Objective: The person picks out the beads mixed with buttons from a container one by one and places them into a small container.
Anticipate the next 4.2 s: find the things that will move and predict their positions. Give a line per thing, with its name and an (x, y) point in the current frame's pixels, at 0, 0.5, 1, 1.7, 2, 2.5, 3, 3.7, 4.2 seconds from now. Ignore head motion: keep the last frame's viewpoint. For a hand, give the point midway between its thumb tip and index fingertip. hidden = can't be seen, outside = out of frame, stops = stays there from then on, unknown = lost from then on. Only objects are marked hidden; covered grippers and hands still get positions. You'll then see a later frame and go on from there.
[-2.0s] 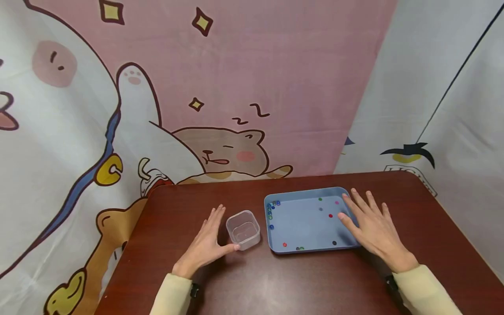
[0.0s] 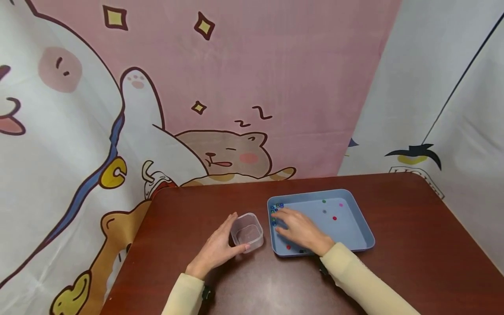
blue glass bead: (274, 222) hidden hidden (273, 221) (267, 218) (254, 223) (252, 228) (246, 230) (246, 230)
right hand: (279, 224) (279, 226) (279, 229) (277, 223) (271, 221) (259, 226) (257, 230) (275, 216) (284, 212)

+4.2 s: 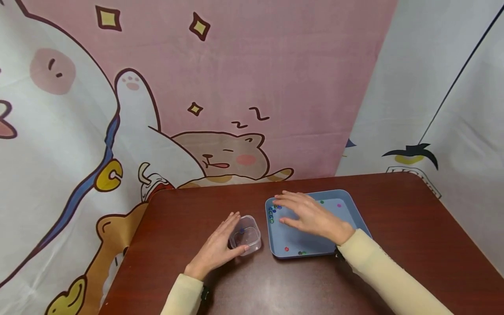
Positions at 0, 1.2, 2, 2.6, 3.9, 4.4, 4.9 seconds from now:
green glass bead: (272, 220) hidden (273, 225) (274, 219) (259, 223) (250, 230) (251, 234)
right hand: (282, 214) (278, 225) (278, 228) (279, 222) (263, 226) (254, 234) (255, 236)

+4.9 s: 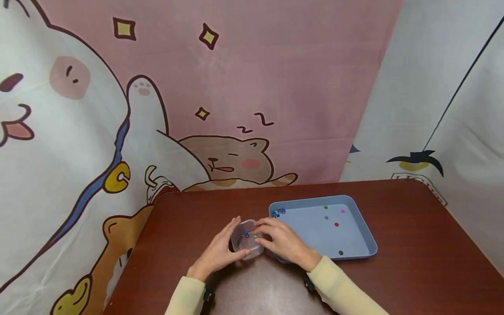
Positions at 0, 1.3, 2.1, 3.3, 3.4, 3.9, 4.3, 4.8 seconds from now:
right hand: (259, 239) (284, 215) (288, 213) (289, 218) (289, 218) (291, 220) (290, 218) (289, 210)

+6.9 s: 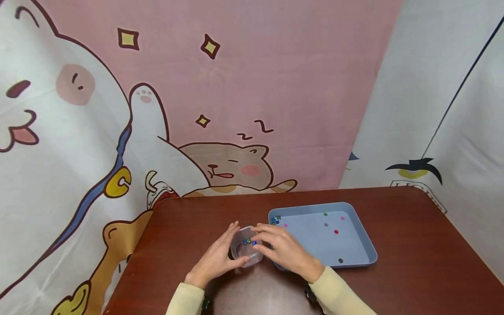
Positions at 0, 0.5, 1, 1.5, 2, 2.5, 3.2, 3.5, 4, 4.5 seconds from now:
right hand: (258, 246) (258, 246) (269, 233) (281, 222) (285, 215) (285, 217) (284, 221) stops

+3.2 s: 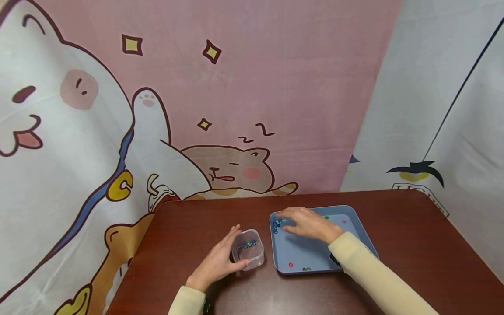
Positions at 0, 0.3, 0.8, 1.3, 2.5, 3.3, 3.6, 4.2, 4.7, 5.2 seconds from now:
dark green glass bead: (280, 221) hidden hidden hidden (282, 228) (280, 221) (278, 220) (272, 226) (265, 231) (256, 242)
right hand: (285, 224) (284, 225) (284, 226) (286, 228) (287, 231) (284, 222) (282, 223) (277, 227) (269, 232) (259, 244)

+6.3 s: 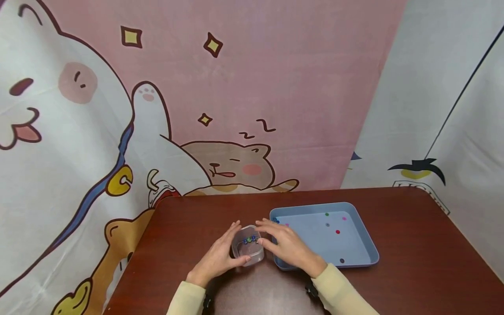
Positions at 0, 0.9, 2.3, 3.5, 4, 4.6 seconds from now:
teal glass bead: (275, 228) (275, 228) hidden (278, 230) (279, 227) (283, 218)
right hand: (262, 235) (280, 223) (281, 231) (283, 233) (285, 230) (289, 220)

